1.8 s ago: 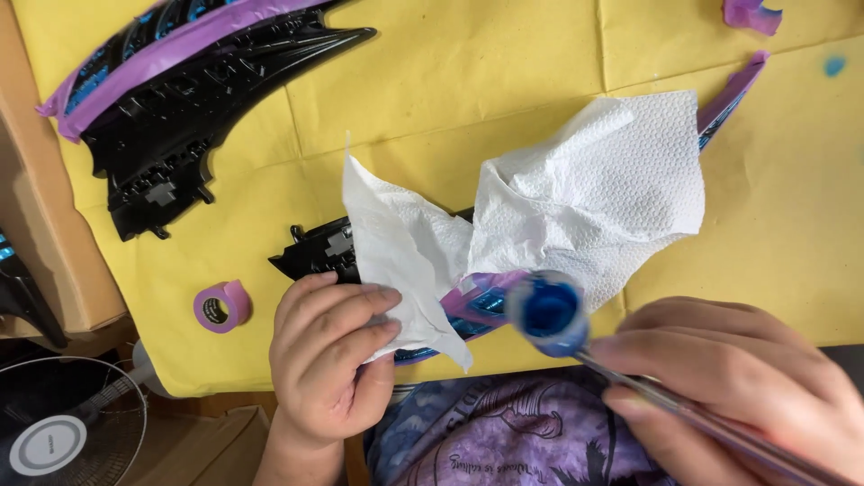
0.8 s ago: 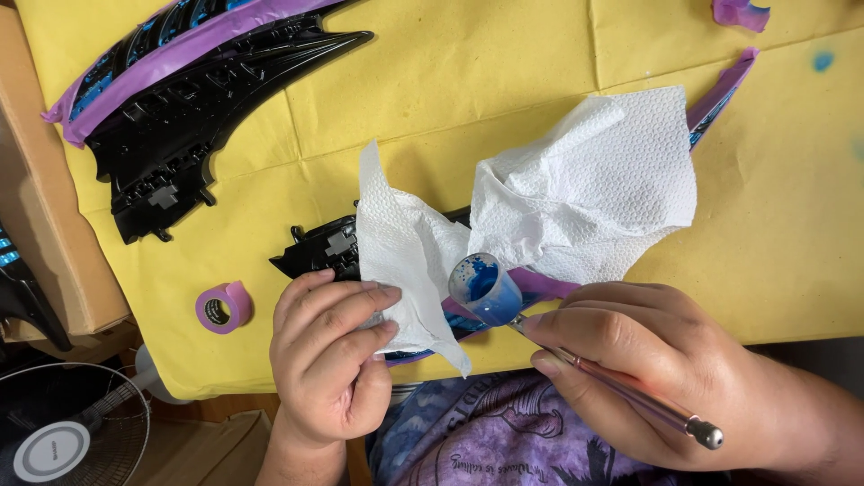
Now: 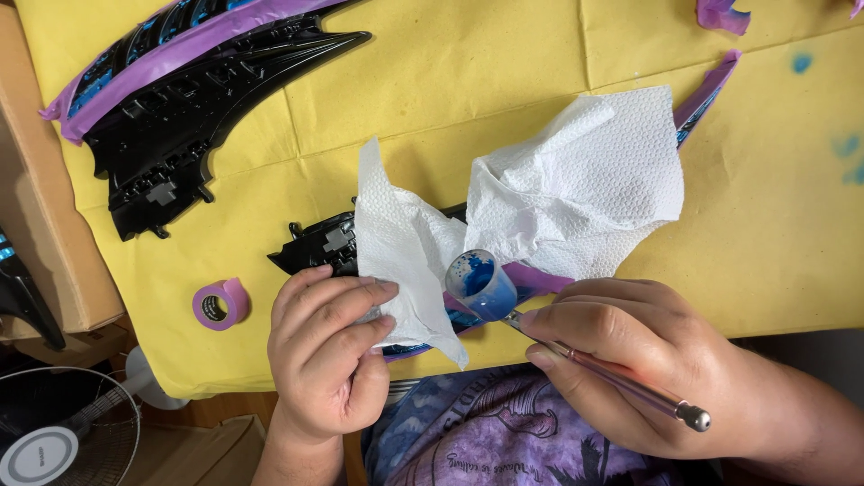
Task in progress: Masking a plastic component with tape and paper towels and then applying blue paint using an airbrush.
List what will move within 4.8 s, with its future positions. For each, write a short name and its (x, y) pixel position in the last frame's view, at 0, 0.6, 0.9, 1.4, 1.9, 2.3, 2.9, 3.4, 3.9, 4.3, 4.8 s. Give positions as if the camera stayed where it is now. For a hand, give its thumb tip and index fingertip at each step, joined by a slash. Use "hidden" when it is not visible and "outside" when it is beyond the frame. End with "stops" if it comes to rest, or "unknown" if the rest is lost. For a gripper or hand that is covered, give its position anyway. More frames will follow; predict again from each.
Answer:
airbrush with blue paint cup: (567, 351) (566, 347) (564, 340) (621, 351) (583, 393) (568, 376) (573, 386) (571, 384) (573, 382) (577, 384) (589, 383)
black and blue plastic wing: (462, 317) (460, 319) (462, 315) (477, 304) (456, 341) (411, 373) stops
white paper towel sheet: (405, 254) (403, 256) (403, 254) (403, 258) (381, 278) (369, 302) stops
left hand: (365, 337)/(385, 335) (365, 338)/(384, 338) (365, 339)/(383, 337) (367, 336)/(385, 332) (344, 332)/(366, 315) (346, 343)/(360, 331) (346, 338)/(361, 329) stops
right hand: (542, 359)/(528, 321) (539, 354)/(532, 318) (533, 349)/(529, 313) (581, 354)/(589, 301) (560, 374)/(571, 348) (544, 363)/(563, 345) (555, 369)/(567, 365) (554, 371)/(570, 367) (557, 369)/(577, 368) (560, 369)/(577, 371) (568, 371)/(596, 367)

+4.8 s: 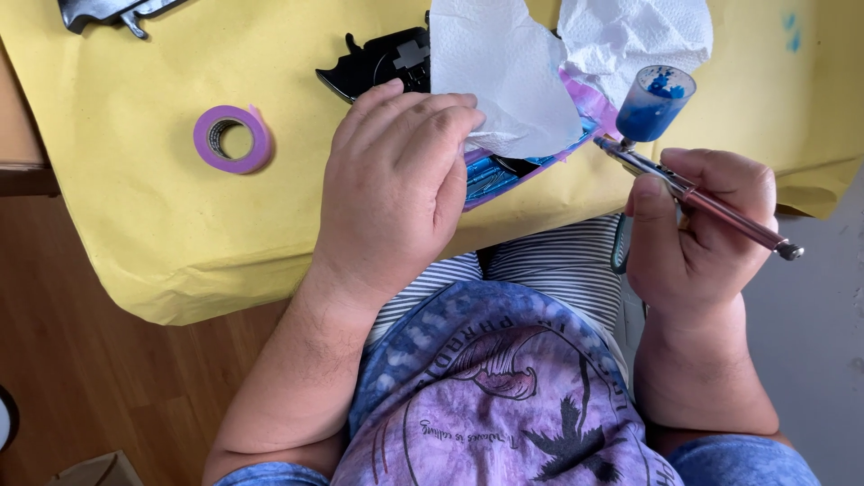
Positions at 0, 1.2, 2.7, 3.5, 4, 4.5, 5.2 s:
airbrush with blue paint cup: (672, 182) (772, 178) outside outside hidden hidden hidden
black and blue plastic wing: (543, 161) (567, 147) (509, 141) (539, 140) (546, 140) (554, 143) (606, 157)
crumpled paper towel with taped edge: (635, 32) (635, 32) (635, 32) (635, 32) (635, 32) (635, 32) outside
white paper towel sheet: (501, 77) (503, 43) (458, 47) (480, 34) (486, 36) (494, 44) (489, 31)
left hand: (451, 138)/(476, 123) (437, 124)/(463, 93) (383, 96)/(369, 63) (401, 102)/(403, 74) (399, 86)/(410, 68) (405, 94)/(417, 71) (542, 182)/(555, 179)
right hand: (653, 176)/(678, 167) (750, 176)/(758, 165) (858, 185)/(842, 177) outside unknown

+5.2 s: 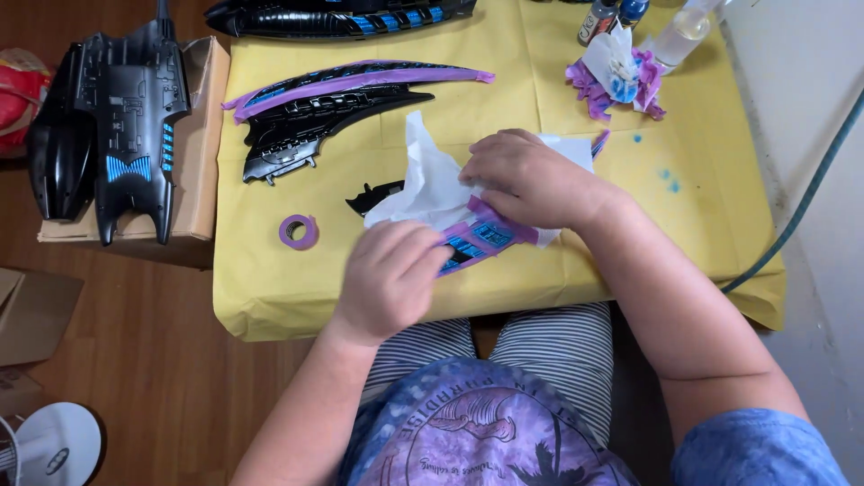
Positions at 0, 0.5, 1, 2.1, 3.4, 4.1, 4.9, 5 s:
black and blue plastic wing: (471, 243) (472, 241) (472, 239) (494, 232) (483, 243) (430, 236) (500, 248) (494, 250)
crumpled paper towel with taped edge: (564, 155) (580, 175) (525, 218) (566, 236) (616, 280) (599, 259) (612, 216) (607, 220)
white paper towel sheet: (429, 182) (412, 153) (411, 155) (414, 154) (438, 149) (409, 172) stops
left hand: (428, 252)/(447, 255) (453, 238)/(454, 206) (454, 245)/(453, 204) (471, 281)/(453, 205) (425, 251)/(433, 209) (556, 228)/(542, 225) (517, 221)/(507, 215) (516, 220)/(497, 216)
right hand: (481, 193)/(466, 178) (491, 208)/(497, 203) (513, 227)/(524, 226) (578, 256)/(580, 255) (624, 219)/(617, 218) (592, 204)/(598, 161) (550, 260)/(578, 250) (542, 259)/(573, 244)

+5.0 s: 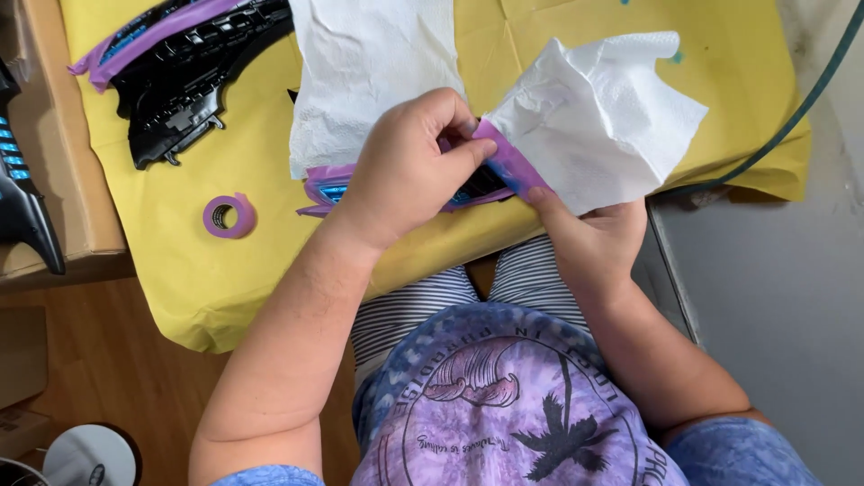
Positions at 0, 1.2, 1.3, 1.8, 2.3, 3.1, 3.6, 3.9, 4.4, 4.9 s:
crumpled paper towel with taped edge: (601, 119) (562, 142) (561, 142) (561, 142) (559, 141) (560, 147) (560, 147) (562, 147) (551, 128) (552, 109)
left hand: (491, 146)/(467, 147) (469, 157)/(458, 127) (468, 157)/(457, 127) (470, 158)/(456, 127) (472, 158)/(457, 125) (465, 155)/(457, 128) (466, 154)/(456, 128) (461, 155)/(456, 130) (444, 140)/(453, 143) (456, 181)/(465, 161)
right hand: (530, 186)/(565, 159) (520, 185)/(562, 144) (520, 184)/(561, 146) (518, 186)/(558, 149) (518, 188)/(561, 153) (517, 188)/(554, 155) (517, 185)/(553, 148) (517, 185)/(553, 153) (528, 218)/(521, 198) (471, 228)/(472, 169)

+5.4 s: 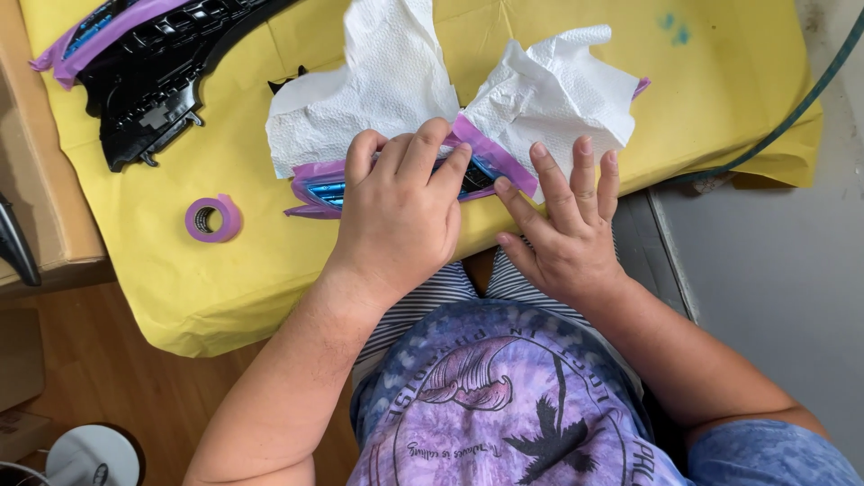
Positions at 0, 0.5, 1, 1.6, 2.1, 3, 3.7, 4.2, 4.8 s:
black and blue plastic wing: (473, 177) (429, 184) (420, 182) (439, 195) (445, 190) (452, 188) (449, 181) stops
crumpled paper towel with taped edge: (553, 101) (555, 106) (555, 106) (552, 82) (496, 39) stops
white paper towel sheet: (370, 92) (370, 92) (382, 73) (380, 106) (361, 135) (350, 114) (359, 139) stops
left hand: (448, 183)/(465, 149) (355, 187)/(378, 171) (361, 189)/(348, 151) (391, 242)/(363, 200) (388, 262)/(342, 216) (343, 173)/(329, 148) (243, 237)/(221, 215) (349, 255)/(341, 247) (232, 226)/(218, 226)
right hand: (496, 235)/(498, 181) (531, 244)/(525, 232) (519, 221)/(512, 220) (574, 158)/(582, 131) (554, 110)/(538, 70) (581, 101)/(570, 80) (600, 92)/(597, 76) (596, 93)/(595, 83) (606, 83)/(601, 78)

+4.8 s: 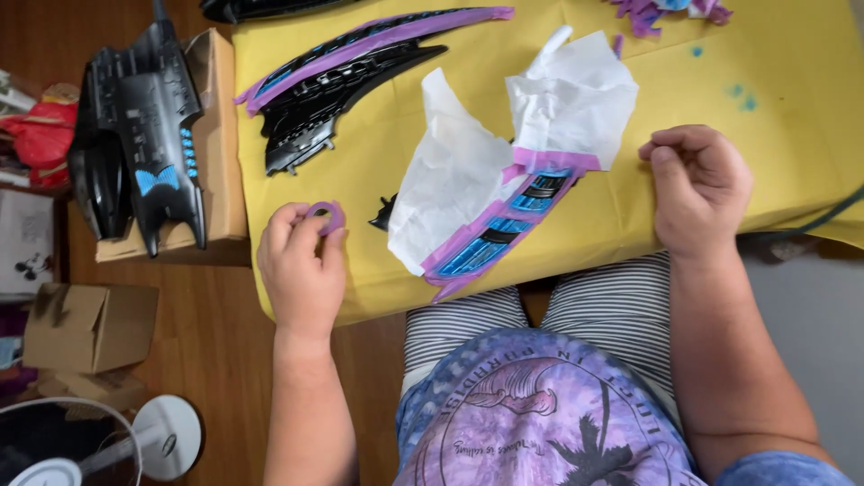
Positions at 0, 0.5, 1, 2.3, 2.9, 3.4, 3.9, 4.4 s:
purple masking tape roll: (325, 217) (489, 288) (493, 268) (316, 198) stops
short strip of purple tape: hidden hidden (557, 289) (568, 247) (575, 250) (548, 204) stops
left hand: (337, 231)/(328, 230) (484, 309)/(481, 300) (518, 283)/(493, 289) (339, 196)/(314, 196) (557, 239)/(550, 244) (527, 197)/(522, 205) (522, 199)/(509, 195) (522, 199)/(511, 188)
right hand: (665, 147)/(660, 142) (547, 286)/(527, 243) (599, 296)/(598, 296) (567, 246)/(563, 234) (556, 252)/(572, 204) (571, 205)/(580, 190) (567, 200)/(582, 193) (565, 200)/(582, 192)

